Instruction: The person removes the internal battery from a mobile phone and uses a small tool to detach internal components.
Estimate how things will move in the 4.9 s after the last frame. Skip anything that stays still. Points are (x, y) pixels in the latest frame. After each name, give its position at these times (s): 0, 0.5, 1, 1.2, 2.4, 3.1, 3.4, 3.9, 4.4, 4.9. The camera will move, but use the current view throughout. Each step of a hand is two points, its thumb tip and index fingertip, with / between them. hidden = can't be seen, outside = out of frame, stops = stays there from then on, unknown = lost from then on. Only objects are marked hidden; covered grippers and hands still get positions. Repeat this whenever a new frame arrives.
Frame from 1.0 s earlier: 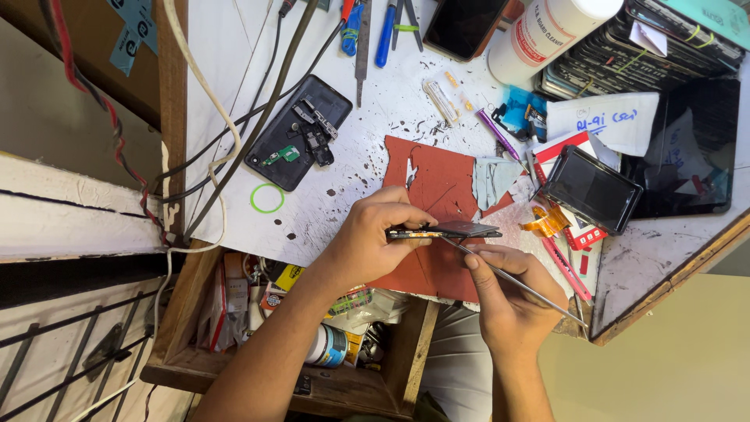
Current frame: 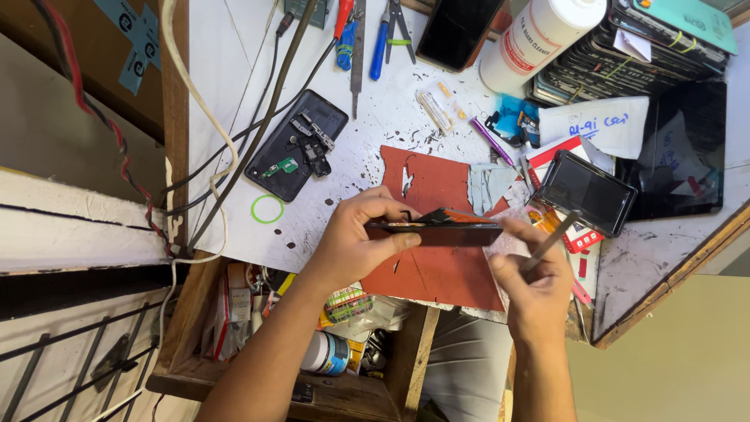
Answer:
black opened smartphone with attached battery: (436, 231) (428, 289) (429, 259) (427, 256) (431, 231) (432, 232) (432, 232) stops
flat metal tweezers: (548, 244) (488, 279) (500, 273) (497, 274) (498, 241) stops
left hand: (416, 242)/(416, 225) (414, 287)/(418, 270) (437, 270)/(429, 190) (442, 265)/(425, 190) (393, 197)/(403, 185) (393, 197)/(401, 178) (394, 199)/(404, 181) (395, 199)/(405, 182) (396, 198)/(404, 183) (398, 201)/(400, 178)
right hand: (507, 256)/(521, 228) (450, 303)/(449, 285) (451, 282)/(450, 260) (447, 281)/(447, 259) (452, 255)/(452, 250) stops

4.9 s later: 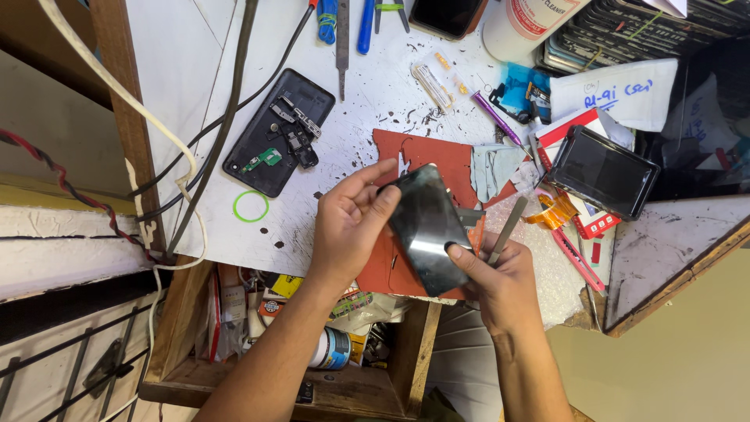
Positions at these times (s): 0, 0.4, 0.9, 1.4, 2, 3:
black opened smartphone with attached battery: (429, 230) (421, 236) (421, 238) (462, 186) (428, 204) (431, 207)
flat metal tweezers: (505, 233) (498, 238) (498, 239) (504, 225) (431, 269) (431, 269)
left hand: (392, 193)/(395, 165) (406, 206)/(407, 201) (406, 209)/(407, 204) (347, 165)/(363, 148) (373, 183)/(395, 189) (403, 193)/(407, 172)
right hand: (453, 248)/(452, 240) (449, 256)/(446, 244) (447, 258)/(444, 242) (493, 228)/(524, 247) (452, 259)/(449, 223) (456, 267)/(468, 203)

